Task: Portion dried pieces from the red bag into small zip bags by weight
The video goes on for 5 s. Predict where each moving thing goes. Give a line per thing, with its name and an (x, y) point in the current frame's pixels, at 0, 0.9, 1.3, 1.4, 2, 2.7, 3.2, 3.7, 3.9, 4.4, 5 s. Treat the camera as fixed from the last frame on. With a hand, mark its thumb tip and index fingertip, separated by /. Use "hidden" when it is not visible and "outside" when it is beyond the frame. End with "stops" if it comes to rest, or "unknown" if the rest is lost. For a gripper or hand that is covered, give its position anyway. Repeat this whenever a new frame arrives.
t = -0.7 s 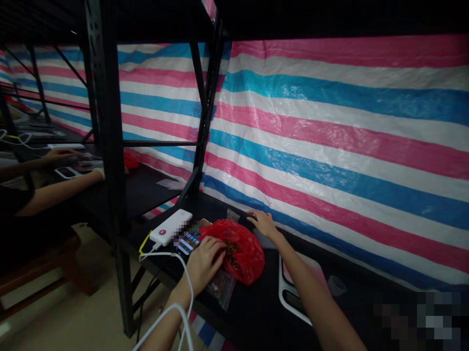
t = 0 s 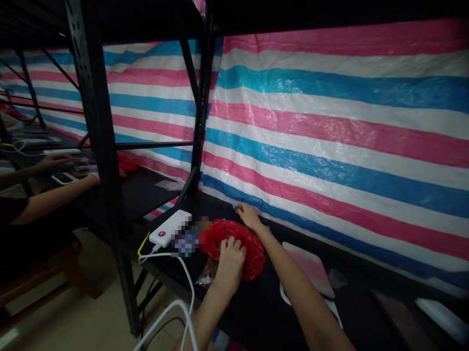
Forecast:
small clear zip bag of dried pieces: (239, 209) (276, 233) (285, 237) (288, 236) (284, 227) (286, 235) stops
left hand: (244, 253)/(247, 254) (264, 243)/(268, 241) (280, 234)/(277, 240) (284, 230)/(280, 239) (285, 225)/(278, 225) (289, 237)/(286, 242) (290, 240)/(285, 243) (290, 234)/(286, 242) (289, 234)/(284, 241) (291, 238)/(286, 239) (290, 234)/(287, 240)
right hand: (237, 209)/(235, 207) (280, 235)/(276, 229) (286, 235)/(280, 229) (291, 234)/(285, 229) (295, 229)/(304, 217) (289, 232)/(285, 233) (290, 231)/(284, 233) (289, 231)/(285, 231) (288, 231)/(284, 232) (285, 231)/(278, 239) (286, 231)/(280, 241)

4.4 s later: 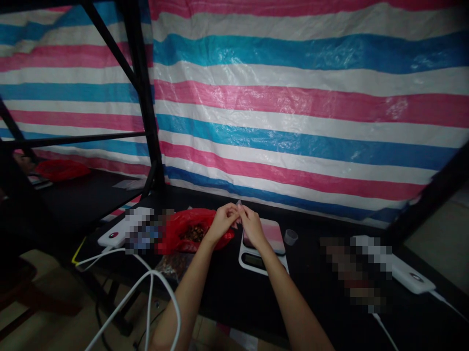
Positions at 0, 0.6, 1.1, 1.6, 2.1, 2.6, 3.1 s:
small clear zip bag of dried pieces: (239, 212) (238, 210) (232, 212) (235, 209) (226, 210) (212, 217) (207, 214)
left hand: (242, 211)/(240, 213) (240, 208)/(240, 214) (230, 205)/(230, 210) (232, 205)/(236, 207) (220, 208)/(221, 205) (193, 217)/(196, 213) (201, 222)/(200, 212)
right hand: (239, 206)/(235, 214) (240, 206)/(237, 216) (237, 210)/(235, 216) (235, 210)/(234, 211) (229, 210)/(229, 207) (216, 216)/(217, 213) (209, 217)/(203, 211)

